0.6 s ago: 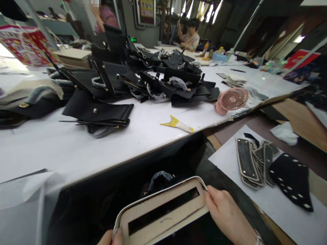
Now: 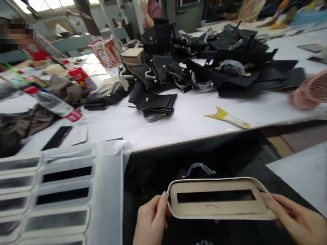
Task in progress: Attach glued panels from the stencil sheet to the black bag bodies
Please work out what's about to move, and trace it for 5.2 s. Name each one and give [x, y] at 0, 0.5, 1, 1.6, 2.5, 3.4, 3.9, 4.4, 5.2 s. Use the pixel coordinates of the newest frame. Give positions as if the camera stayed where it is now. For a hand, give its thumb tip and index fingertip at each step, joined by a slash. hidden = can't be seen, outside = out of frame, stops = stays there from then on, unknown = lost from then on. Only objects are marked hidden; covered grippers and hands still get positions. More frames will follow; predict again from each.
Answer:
black bag body with beige lining: [217, 201] [179, 216] [179, 216] [179, 216] [179, 216] [179, 216] [179, 216] [179, 216] [208, 210]
cream-edged glued panel with dark center: [56, 220] [56, 220] [56, 220] [53, 224] outside hidden [182, 163] [249, 154] [233, 181]
left hand: [165, 194]/[167, 217] [82, 217]/[87, 209] [17, 231]/[12, 231] outside/[4, 233] outside unknown

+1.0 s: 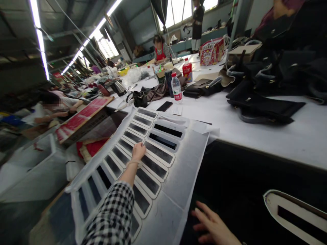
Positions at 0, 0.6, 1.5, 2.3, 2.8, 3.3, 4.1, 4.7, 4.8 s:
black bag body with beige lining: [301, 219] [301, 219] [301, 219] [301, 219] [301, 219] [301, 219] outside outside outside
cream-edged glued panel with dark center: [158, 152] [157, 152] [150, 149] [123, 122] outside hidden outside outside outside
left hand: [146, 144]/[143, 142] [142, 140]/[142, 141] [140, 140]/[140, 140] [146, 143]/[141, 138] outside [253, 184]/[247, 181] [257, 192]/[274, 203] [263, 192]/[284, 204] [264, 192]/[282, 203]
right hand: [197, 210]/[194, 206] [181, 204]/[178, 202] [180, 201]/[176, 196] [184, 202]/[179, 200] unknown

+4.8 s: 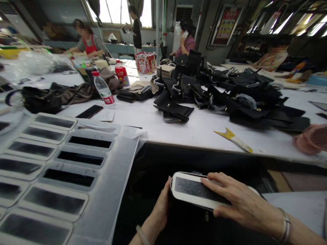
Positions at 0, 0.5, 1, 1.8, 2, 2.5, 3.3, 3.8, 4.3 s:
black bag body with beige lining: [199, 213] [200, 215] [196, 213] [197, 216] [197, 217] [198, 216] [200, 213] [221, 211] [218, 214]
cream-edged glued panel with dark center: [215, 193] [214, 194] [216, 194] [215, 193] [217, 193] [218, 194] [217, 196] [220, 198] [216, 197]
left hand: [171, 177]/[182, 179] [171, 176]/[183, 179] [170, 175]/[184, 179] [167, 179]/[178, 177] [169, 179]/[179, 180] [171, 179]/[180, 179] [176, 183]/[181, 180] [178, 183]/[178, 176] [182, 184]/[180, 170]
right hand: [214, 207]/[202, 180] [209, 194]/[200, 179] [195, 194]/[185, 185] [194, 198]/[181, 186] [196, 200]/[183, 186] [197, 200]/[183, 188] [195, 199]/[183, 188] [199, 204]/[183, 183] [197, 202]/[183, 186]

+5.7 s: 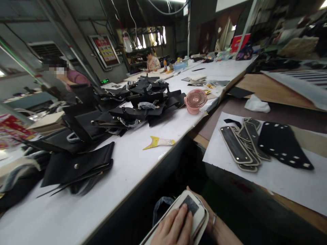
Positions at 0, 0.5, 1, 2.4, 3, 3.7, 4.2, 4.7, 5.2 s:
black bag body with beige lining: [176, 221] [173, 212] [175, 214] [163, 243] [160, 236] [178, 227] [178, 225] [176, 232] [175, 228]
cream-edged glued panel with dark center: [176, 221] [178, 219] [179, 228] outside [164, 244] [183, 231] [180, 226] [178, 232] [178, 228]
left hand: [185, 231]/[191, 215] [187, 228]/[191, 213] [194, 230]/[196, 211] [195, 235]/[193, 211] [188, 227]/[198, 211] [185, 200]/[191, 194] [190, 202]/[191, 194] stops

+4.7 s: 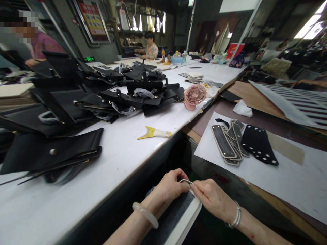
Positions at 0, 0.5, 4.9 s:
black bag body with beige lining: [171, 218] [171, 214] [163, 219]
left hand: [185, 190]/[187, 184] [186, 190]/[186, 185] [160, 208]/[165, 193]
right hand: [189, 185]/[198, 198] [192, 182]/[190, 194] unknown

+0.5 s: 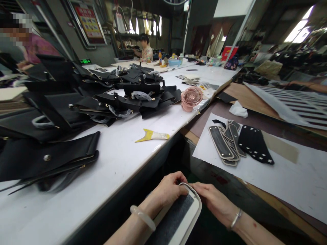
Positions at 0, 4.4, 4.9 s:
black bag body with beige lining: [171, 218] [163, 224] [167, 215]
cream-edged glued panel with dark center: [174, 218] [168, 222] [173, 214]
left hand: [185, 193]/[186, 187] [159, 212]/[164, 196] [167, 206]/[172, 193]

